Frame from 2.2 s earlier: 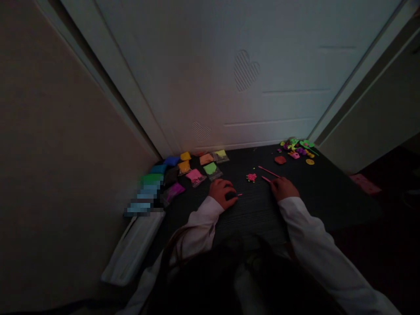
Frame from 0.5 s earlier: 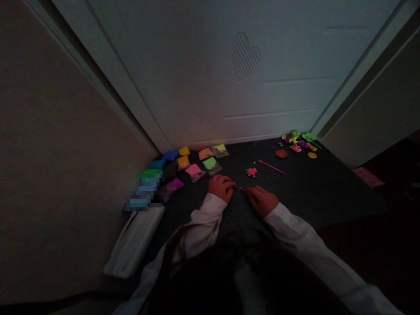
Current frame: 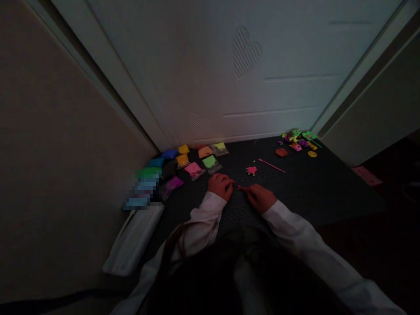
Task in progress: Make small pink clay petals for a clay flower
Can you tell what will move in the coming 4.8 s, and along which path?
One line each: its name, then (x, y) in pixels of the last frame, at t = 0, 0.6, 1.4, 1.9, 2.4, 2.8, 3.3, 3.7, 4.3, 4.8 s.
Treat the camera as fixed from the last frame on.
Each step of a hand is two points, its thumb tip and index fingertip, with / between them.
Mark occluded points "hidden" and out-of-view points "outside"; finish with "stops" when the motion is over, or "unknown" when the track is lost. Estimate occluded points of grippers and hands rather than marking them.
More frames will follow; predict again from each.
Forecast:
pink plastic clay knife: (247, 190) (250, 192) (266, 199) (274, 184) stops
left hand: (232, 185)/(235, 183) (232, 184)/(235, 182) (230, 183)/(233, 181) (226, 180)/(228, 178) stops
right hand: (250, 195)/(244, 191) (253, 197)/(249, 193) (271, 204)/(264, 199) (273, 187)/(272, 179) (242, 189)/(240, 186) (247, 185)/(245, 183) (249, 184)/(244, 180) (247, 187)/(249, 186) (249, 185)/(246, 182) (247, 187)/(249, 186)

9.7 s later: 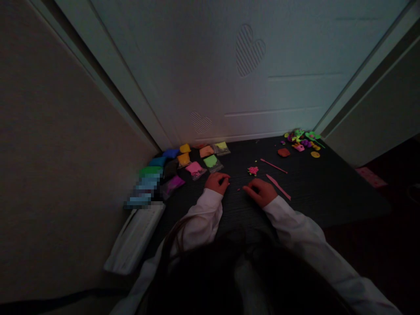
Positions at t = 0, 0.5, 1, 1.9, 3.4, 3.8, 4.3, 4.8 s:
left hand: (228, 179)/(230, 178) (228, 179)/(230, 178) (228, 179)/(230, 178) (228, 179)/(230, 178) (224, 184)/(229, 179) (222, 185)/(228, 179) (222, 188)/(225, 181) (224, 183)/(227, 179)

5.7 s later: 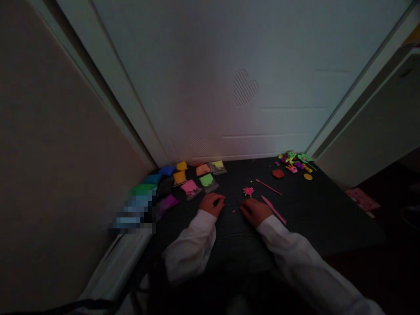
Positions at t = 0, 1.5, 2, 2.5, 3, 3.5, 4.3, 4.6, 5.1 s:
tiny pink clay piece: (234, 211) (235, 211) (241, 204) (235, 213) (243, 204) (243, 204) (241, 205) (242, 203) (224, 200)
right hand: (243, 208)/(242, 207) (236, 213)/(235, 211) (243, 206)/(240, 203) (237, 215)/(238, 213) (245, 204)/(248, 205) (245, 204)/(248, 205) (244, 206)/(245, 204) (244, 207)/(241, 204) (227, 201)/(228, 198)

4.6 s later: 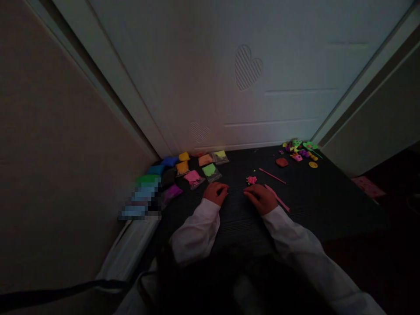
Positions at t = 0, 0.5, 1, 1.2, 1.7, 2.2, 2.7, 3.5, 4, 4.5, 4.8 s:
tiny pink clay piece: (245, 192) (227, 189) (229, 187) (228, 187) (228, 188) (222, 182) hidden hidden hidden hidden hidden
left hand: (227, 189)/(229, 188) (224, 186)/(229, 186) (226, 187)/(228, 187) (226, 188)/(229, 189) (227, 191)/(226, 189) (221, 185)/(221, 182) (213, 177)/(214, 183) (216, 181)/(214, 182) (212, 176)/(212, 182) (211, 176)/(214, 179) (216, 181)/(213, 180)
right hand: (247, 195)/(244, 192) (230, 190)/(231, 187) (233, 190)/(231, 187) (234, 192)/(228, 186) (232, 194)/(229, 185) (233, 192)/(231, 184) stops

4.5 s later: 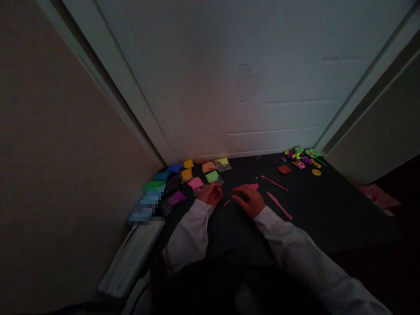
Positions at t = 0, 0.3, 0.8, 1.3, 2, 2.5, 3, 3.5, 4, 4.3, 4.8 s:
left hand: (213, 183)/(217, 186) (219, 188)/(216, 186) (215, 182)/(217, 189) (221, 190)/(222, 185) (216, 184)/(218, 188) (222, 191)/(221, 186) (222, 189)/(221, 186) (221, 189)/(220, 185) (220, 187)/(218, 187) (219, 186)/(218, 187) (222, 188)/(220, 189)

